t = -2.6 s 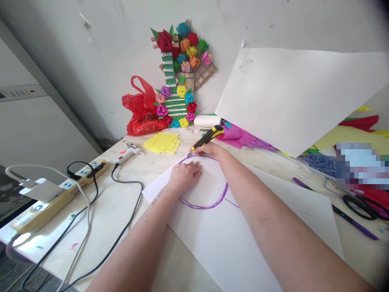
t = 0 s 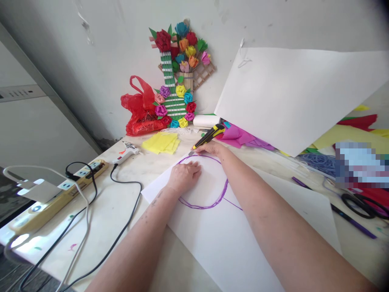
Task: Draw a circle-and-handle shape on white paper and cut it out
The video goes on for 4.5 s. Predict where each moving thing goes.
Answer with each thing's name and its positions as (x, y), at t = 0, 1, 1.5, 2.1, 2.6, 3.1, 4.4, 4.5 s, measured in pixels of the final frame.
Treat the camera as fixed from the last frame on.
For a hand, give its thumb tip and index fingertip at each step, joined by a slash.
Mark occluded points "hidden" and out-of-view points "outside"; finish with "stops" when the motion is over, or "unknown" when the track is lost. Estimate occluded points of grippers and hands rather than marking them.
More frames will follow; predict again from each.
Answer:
yellow and black utility knife: (208, 136) (209, 136) (211, 136) (213, 137) (213, 137) (214, 137) stops

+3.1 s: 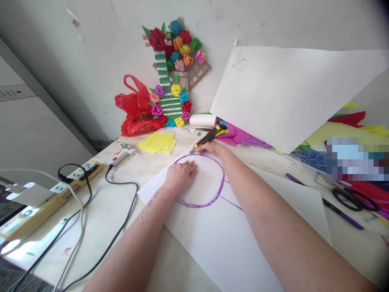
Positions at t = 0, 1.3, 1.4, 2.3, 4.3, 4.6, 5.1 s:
yellow and black utility knife: (210, 136) (212, 137) (213, 137) (215, 137) hidden (219, 136) (220, 137)

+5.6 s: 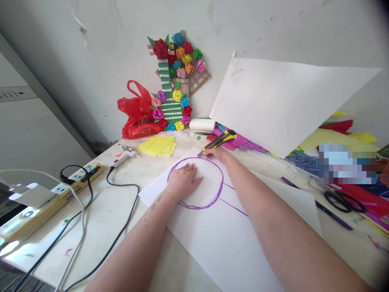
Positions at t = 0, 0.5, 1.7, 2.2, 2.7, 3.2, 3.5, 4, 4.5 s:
yellow and black utility knife: (222, 140) (224, 140) (227, 138) (216, 140) (237, 140) (248, 143) (254, 145) (258, 144) (263, 145)
left hand: (200, 178)/(198, 171) (204, 178)/(201, 167) (207, 176)/(201, 167) (206, 175)/(201, 171) (198, 178)/(185, 163) (195, 177)/(182, 163) (194, 173)/(181, 160) (193, 171)/(184, 159) (193, 172)/(187, 158)

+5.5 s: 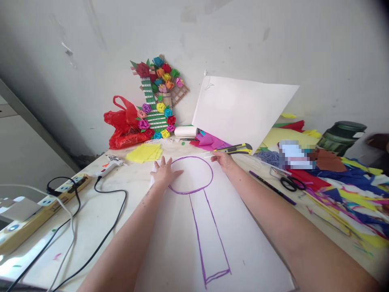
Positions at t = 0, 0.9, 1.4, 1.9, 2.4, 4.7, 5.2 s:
yellow and black utility knife: (233, 149) (218, 143) (210, 144) (208, 144) (207, 144) (202, 145) (202, 144)
left hand: (182, 170)/(171, 159) (190, 171)/(189, 166) (194, 171)/(192, 168) stops
right hand: (212, 153)/(213, 153) (202, 150)/(205, 154) (194, 153)/(196, 153) unknown

